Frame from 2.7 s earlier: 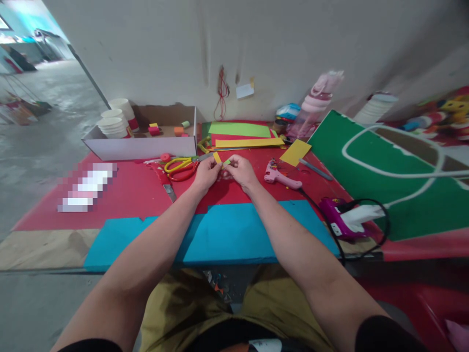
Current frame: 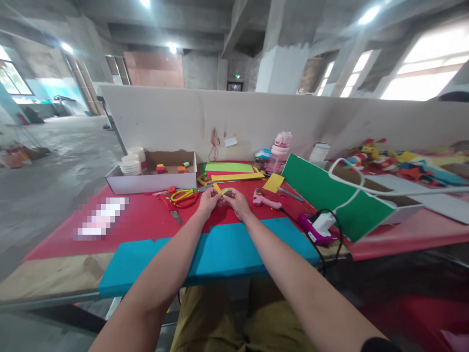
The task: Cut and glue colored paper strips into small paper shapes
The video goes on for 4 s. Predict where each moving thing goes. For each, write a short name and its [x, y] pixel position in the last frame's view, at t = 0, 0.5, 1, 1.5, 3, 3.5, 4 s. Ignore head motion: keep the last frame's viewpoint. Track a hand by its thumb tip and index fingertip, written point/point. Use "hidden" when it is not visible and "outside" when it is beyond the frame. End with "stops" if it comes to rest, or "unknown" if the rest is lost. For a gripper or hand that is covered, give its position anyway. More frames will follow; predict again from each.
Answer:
right hand: [222, 196]/[224, 193] [224, 195]/[226, 193] [223, 196]/[227, 197] [224, 194]/[227, 197] [223, 186]/[225, 188] stops

